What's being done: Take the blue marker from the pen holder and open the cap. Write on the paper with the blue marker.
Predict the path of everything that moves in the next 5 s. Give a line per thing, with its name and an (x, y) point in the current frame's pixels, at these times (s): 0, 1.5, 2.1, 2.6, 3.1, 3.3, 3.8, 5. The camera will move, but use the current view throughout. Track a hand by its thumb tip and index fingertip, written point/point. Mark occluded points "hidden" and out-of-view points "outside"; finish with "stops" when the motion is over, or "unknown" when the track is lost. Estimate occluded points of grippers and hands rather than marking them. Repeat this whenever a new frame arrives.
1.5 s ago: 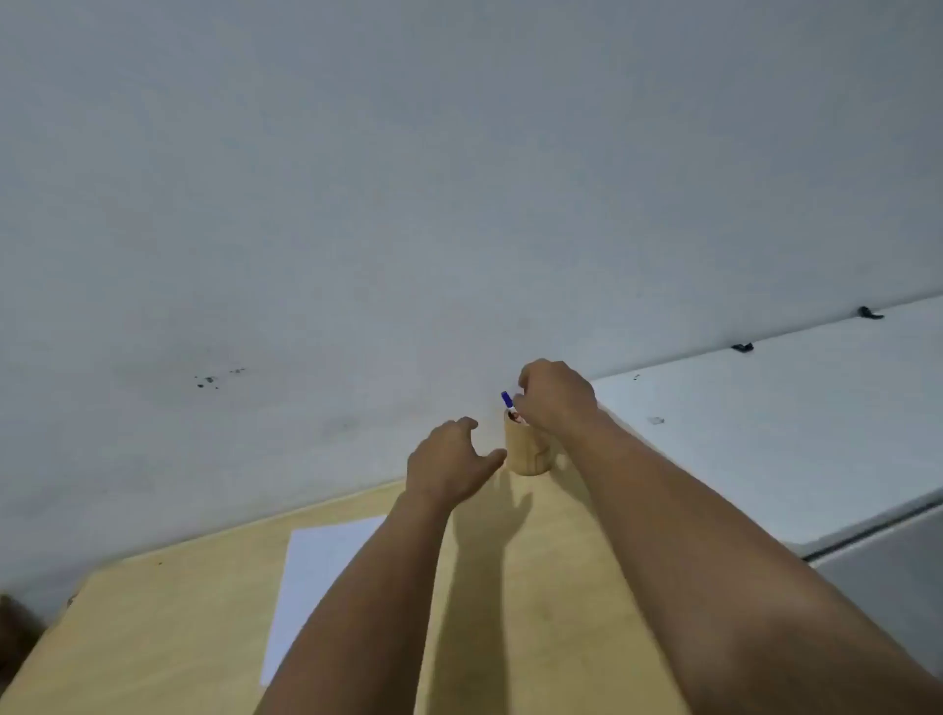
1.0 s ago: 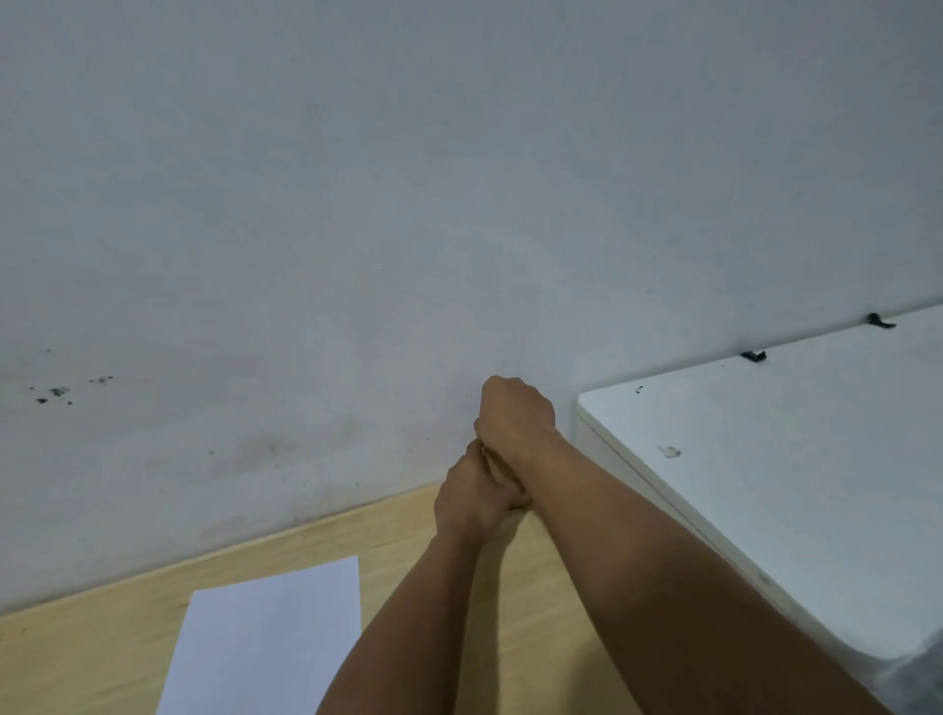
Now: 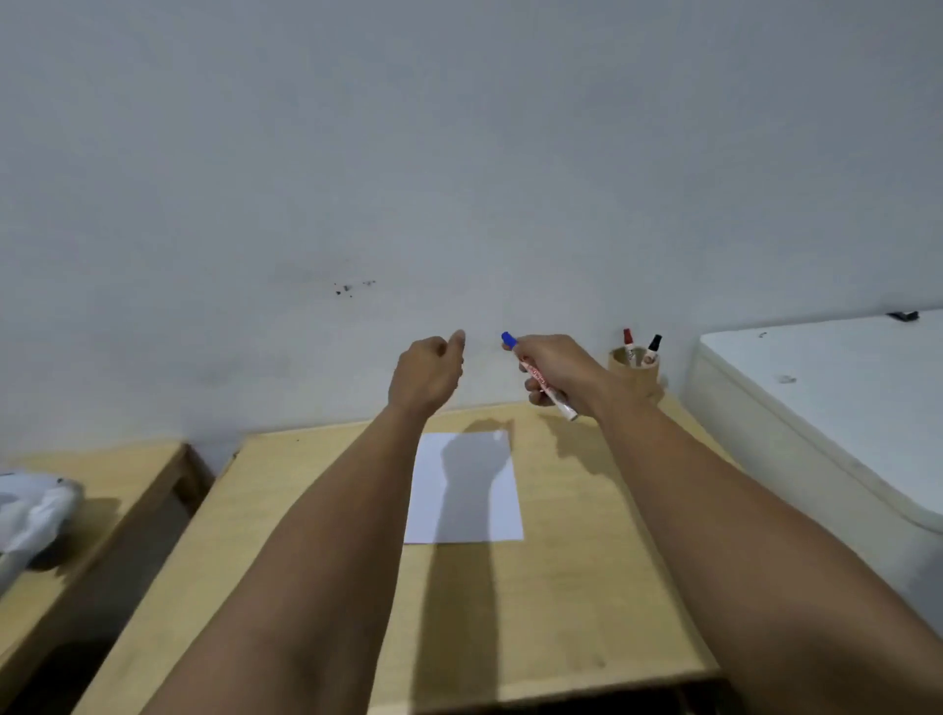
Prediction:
blue marker: (544, 383) (409, 502) (434, 506) (433, 435) (443, 438) (439, 440) (432, 440) (440, 402)
blue marker cap: (508, 341) (367, 450) stops
left hand: (459, 329)/(458, 370) (360, 445)/(339, 450) (416, 566)/(395, 486) (416, 564)/(402, 481) (415, 566)/(399, 482) (416, 566)/(399, 482) (416, 567)/(395, 481) (371, 449)/(373, 442)
right hand: (516, 354)/(507, 357) (390, 510)/(391, 470) (408, 529)/(412, 476) (403, 423)/(404, 441) (416, 437)/(419, 453) (414, 442)/(418, 456) (409, 447)/(413, 462) (400, 401)/(422, 420)

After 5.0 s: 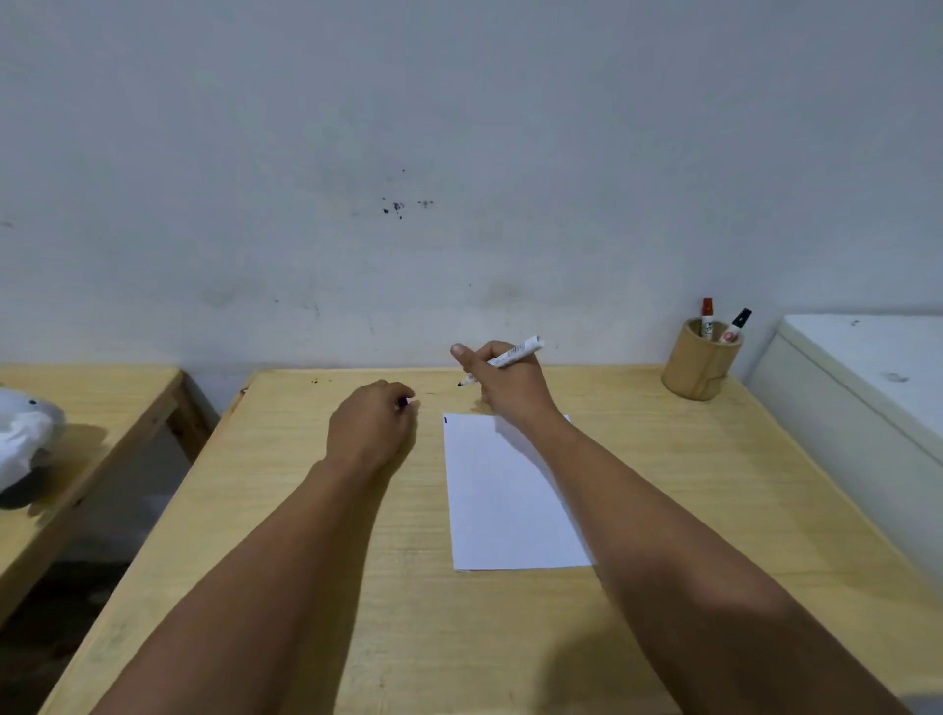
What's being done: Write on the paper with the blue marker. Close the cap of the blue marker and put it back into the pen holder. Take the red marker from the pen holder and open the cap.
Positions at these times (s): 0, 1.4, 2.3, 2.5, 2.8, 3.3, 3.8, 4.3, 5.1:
blue marker: (507, 358) (641, 329) (710, 324) stops
blue marker cap: (402, 401) (632, 306) (707, 301) stops
red marker: (706, 327) (706, 327) hidden hidden hidden (763, 267) (551, 366) (456, 395) (508, 396)
red marker cap: (707, 307) (707, 307) (705, 308) (705, 308) (704, 308) (786, 203) (533, 347) (413, 357) hidden
left hand: (409, 403)/(409, 394) (614, 333)/(617, 286) (733, 369)/(694, 333) (729, 369)/(691, 334) (729, 367)/(689, 333) (725, 316)/(671, 301) (534, 308)/(520, 362) (410, 328)/(413, 374) (408, 355)/(392, 386)
right hand: (454, 352)/(477, 377) (634, 344)/(636, 320) (716, 289)/(716, 305) (705, 307)/(720, 311) (698, 320)/(708, 320) (777, 207)/(771, 213) (548, 368)/(537, 362) (429, 388)/(425, 381) (502, 360)/(500, 354)

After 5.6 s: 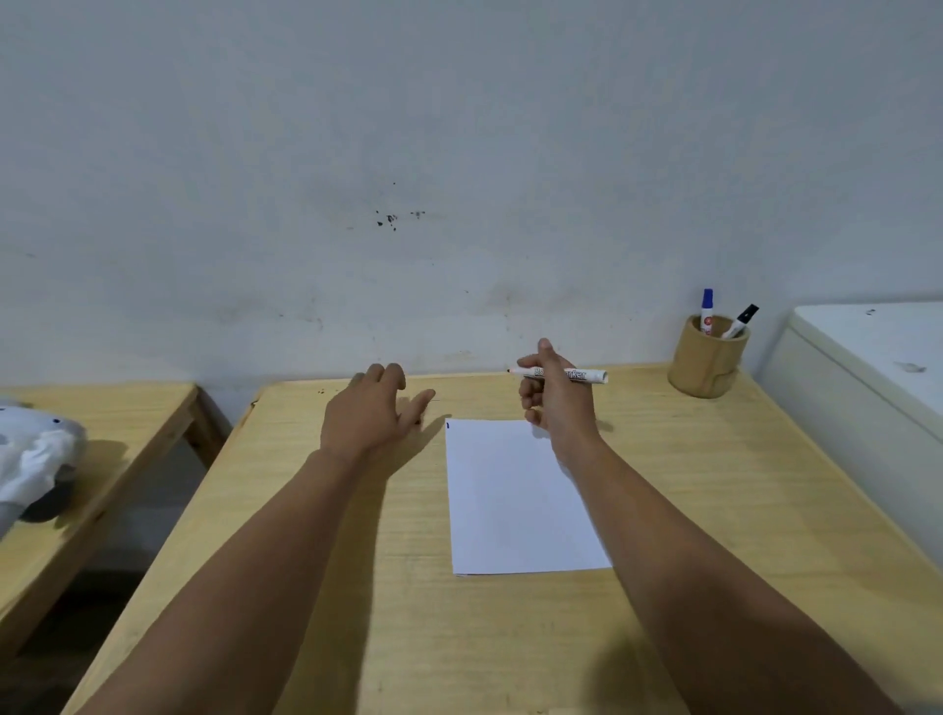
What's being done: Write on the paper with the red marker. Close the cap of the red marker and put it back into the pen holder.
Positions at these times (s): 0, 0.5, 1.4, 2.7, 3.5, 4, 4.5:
red marker: (563, 374) (497, 389) (483, 400) (503, 365) (538, 353) (613, 343) (749, 270)
red marker cap: hidden (413, 415) (413, 415) (417, 374) (516, 326) (592, 324) (759, 231)
left hand: (429, 393)/(400, 392) (465, 549)/(434, 444) (465, 553)/(433, 447) (414, 378)/(419, 372) (511, 310)/(519, 312) (590, 311)/(597, 316) (689, 331)/(665, 280)
right hand: (535, 349)/(523, 365) (459, 377)/(466, 403) (457, 410)/(462, 429) (514, 366)/(493, 343) (545, 363)/(535, 345) (609, 350)/(606, 334) (742, 255)/(746, 247)

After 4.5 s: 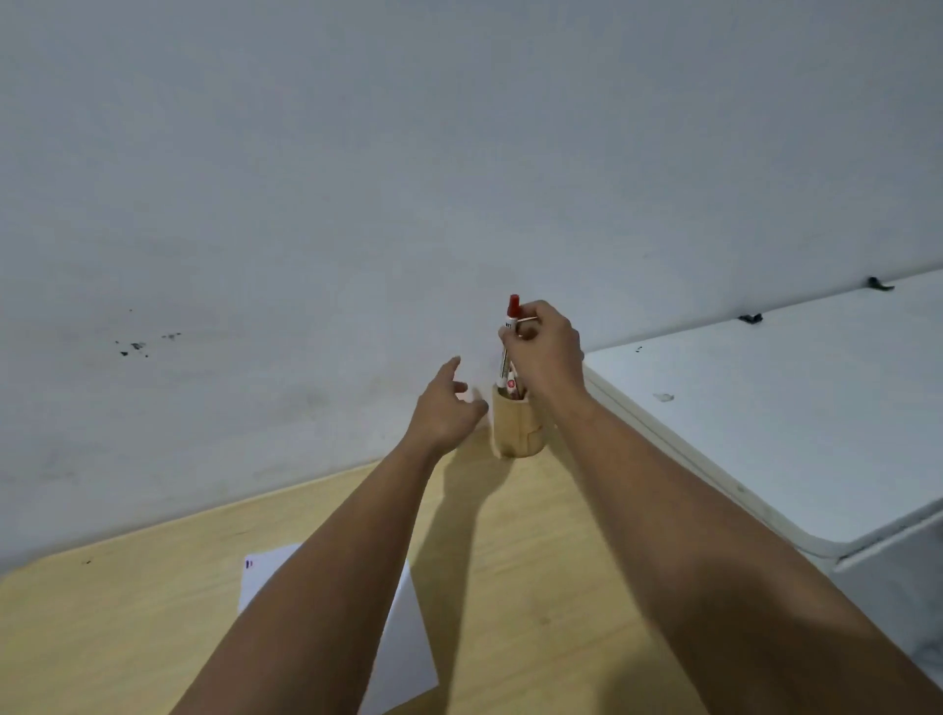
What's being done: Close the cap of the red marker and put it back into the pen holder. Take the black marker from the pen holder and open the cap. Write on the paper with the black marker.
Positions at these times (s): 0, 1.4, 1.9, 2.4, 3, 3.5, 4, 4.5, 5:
red marker: (510, 342) (507, 384) stops
red marker cap: (513, 305) (504, 365) stops
black marker: hidden (396, 459) (185, 520) (300, 489) (305, 506) (298, 520) (291, 526) (297, 521) (301, 479)
black marker cap: (538, 372) (538, 372) (538, 372) (538, 372) (538, 372) (538, 372) (538, 372) (538, 372) (206, 543)
left hand: (480, 404)/(456, 357) (343, 376)/(351, 435) (147, 476)/(152, 534) (192, 531)/(153, 571) (234, 644)/(225, 582) (240, 714)/(210, 595) (239, 714)/(209, 593) (228, 680)/(200, 588) (168, 566)/(179, 549)
right hand: (505, 328)/(508, 320) (350, 425)/(346, 437) (179, 526)/(173, 518) (302, 472)/(276, 459) (260, 498)/(264, 530) (265, 539)/(282, 559) (259, 545)/(271, 564) (258, 534)/(271, 555) (267, 495)/(263, 478)

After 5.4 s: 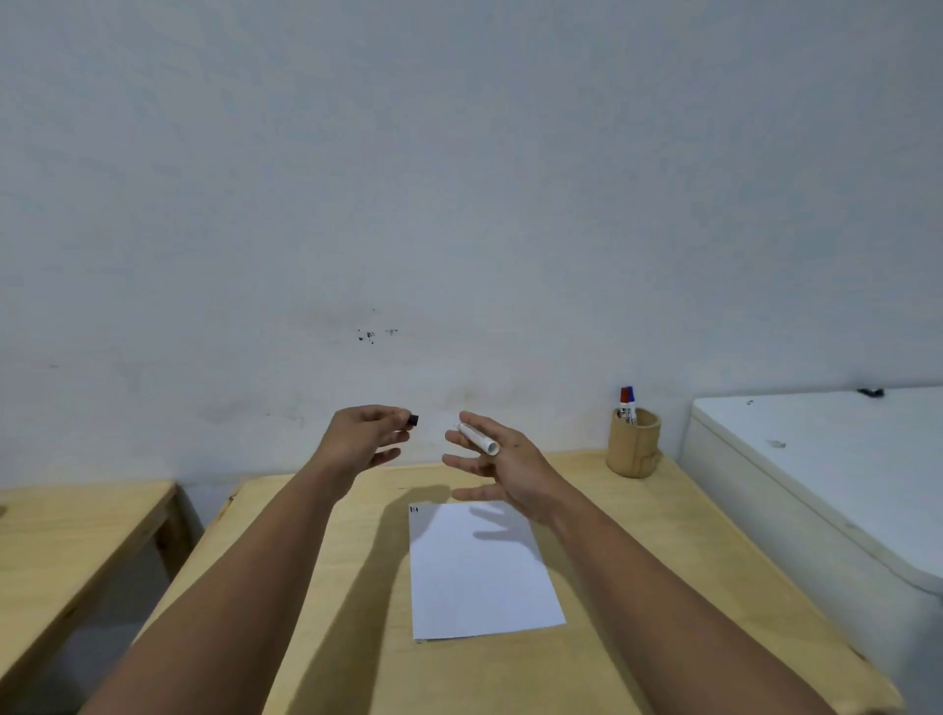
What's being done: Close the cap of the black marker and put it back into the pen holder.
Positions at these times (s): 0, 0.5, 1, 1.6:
black marker: (477, 438) (484, 432) (539, 426) (668, 377)
black marker cap: (411, 420) (459, 408) (525, 412) (679, 340)
left hand: (405, 414)/(410, 419) (451, 397)/(456, 402) (516, 402)/(522, 410) (630, 437)/(590, 400)
right hand: (470, 443)/(456, 418) (484, 434)/(482, 424) (533, 428)/(534, 421) (670, 359)/(672, 355)

